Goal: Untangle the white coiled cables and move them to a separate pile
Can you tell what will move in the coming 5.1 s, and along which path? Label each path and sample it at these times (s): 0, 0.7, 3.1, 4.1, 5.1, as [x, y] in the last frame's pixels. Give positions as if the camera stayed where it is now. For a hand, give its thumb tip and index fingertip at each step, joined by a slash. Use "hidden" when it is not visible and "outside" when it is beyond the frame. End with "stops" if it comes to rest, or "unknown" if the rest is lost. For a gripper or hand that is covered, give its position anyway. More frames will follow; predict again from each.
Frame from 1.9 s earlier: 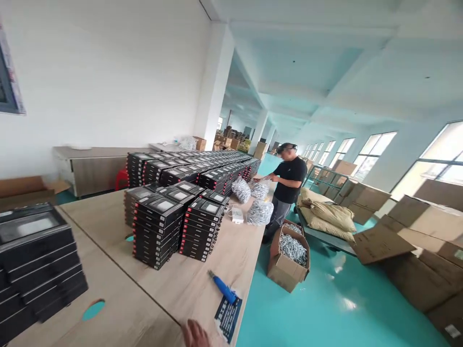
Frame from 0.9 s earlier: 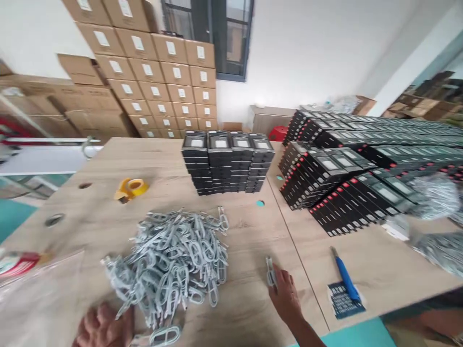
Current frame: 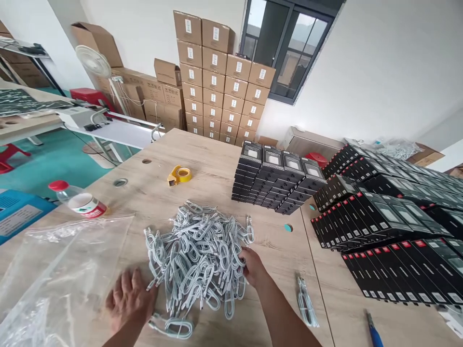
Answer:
white coiled cable: [238, 262] [267, 281] [301, 281] [304, 282] hidden
white coiled cable: [249, 229] [249, 229] [249, 229] [251, 242] hidden
right hand: [236, 254]/[235, 250] [265, 270]/[264, 267] [296, 288]/[299, 275] [253, 247]/[254, 246] [276, 257]/[275, 243]

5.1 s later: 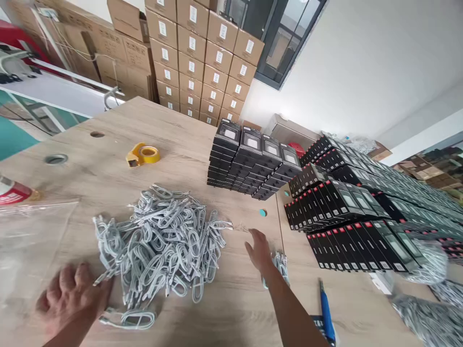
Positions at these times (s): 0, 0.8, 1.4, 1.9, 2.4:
white coiled cable: hidden hidden [215, 230] [248, 242] [255, 258]
right hand: [248, 242]/[249, 229] [245, 229]/[246, 233] [215, 236]/[221, 221] [251, 237]/[249, 241] [215, 249]/[220, 235]

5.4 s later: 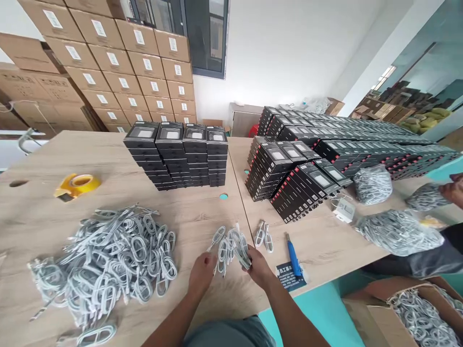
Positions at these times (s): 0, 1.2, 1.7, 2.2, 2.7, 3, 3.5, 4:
white coiled cable: hidden [194, 252] [188, 260] [180, 264] [229, 246] [254, 255] [252, 257] hidden
white coiled cable: hidden [232, 244] [263, 235] [251, 227] hidden hidden hidden hidden
white coiled cable: [222, 255] [222, 255] [222, 255] [228, 255] [257, 240] hidden hidden hidden
white coiled cable: hidden hidden hidden hidden hidden hidden [172, 267] [223, 256]
left hand: [220, 252]/[218, 257] [195, 265]/[193, 260] [191, 271]/[185, 267] [187, 275]/[181, 270] [226, 252]/[223, 241] [248, 262]/[247, 245] [149, 304]/[139, 308] [142, 311]/[141, 306]
right hand: [244, 252]/[243, 253] [236, 243]/[239, 236] [261, 232]/[260, 231] [227, 259]/[232, 240] [265, 249]/[267, 238] [261, 262]/[262, 256] [168, 270]/[171, 259] [224, 247]/[222, 250]

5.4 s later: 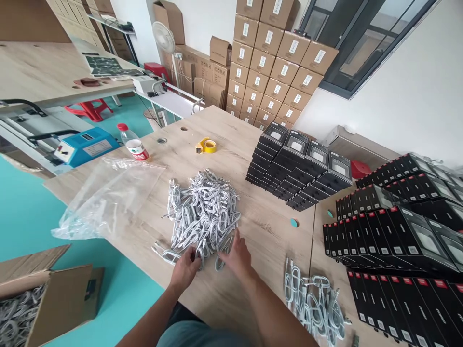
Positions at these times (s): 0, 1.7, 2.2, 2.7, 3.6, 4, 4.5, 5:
white coiled cable: hidden hidden hidden hidden [226, 242] [222, 242] [293, 278] hidden
right hand: [220, 251]/[238, 229] [244, 225]/[245, 229] [269, 254]/[269, 257] unknown

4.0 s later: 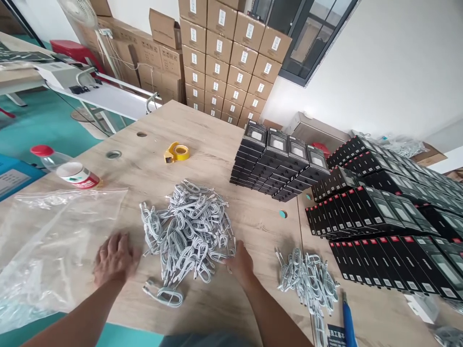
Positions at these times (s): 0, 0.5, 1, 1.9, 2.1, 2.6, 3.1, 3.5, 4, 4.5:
white coiled cable: [221, 255] [296, 270] hidden hidden hidden hidden hidden hidden hidden hidden
white coiled cable: hidden hidden hidden [235, 217] [235, 217] [225, 215] [248, 218] [288, 254] [281, 250] hidden
white coiled cable: hidden hidden hidden hidden hidden hidden hidden hidden [229, 220] [257, 231]
right hand: [226, 260]/[234, 243] [290, 272]/[290, 257] [225, 234]/[227, 233] unknown

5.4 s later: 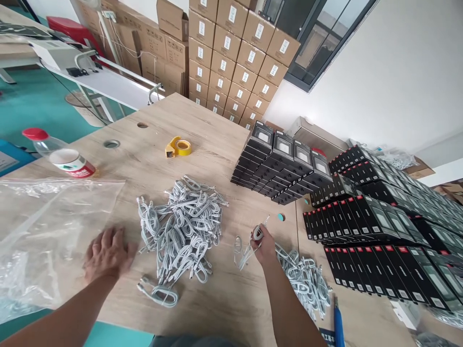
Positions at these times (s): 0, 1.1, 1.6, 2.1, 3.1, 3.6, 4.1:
white coiled cable: [258, 232] [313, 255] hidden hidden hidden hidden hidden
white coiled cable: hidden hidden [221, 224] [267, 259] [261, 277] [261, 277] hidden
left hand: [129, 238]/[119, 228] [130, 238]/[120, 228] [128, 240]/[119, 229] [128, 241]/[118, 230] [130, 243]/[122, 231] [135, 271]/[142, 257] [144, 293]/[154, 293]
right hand: [258, 222]/[256, 230] [305, 251]/[304, 259] [219, 224]/[221, 226] [271, 264]/[274, 260] [282, 259]/[280, 262] [204, 280]/[203, 272] unknown

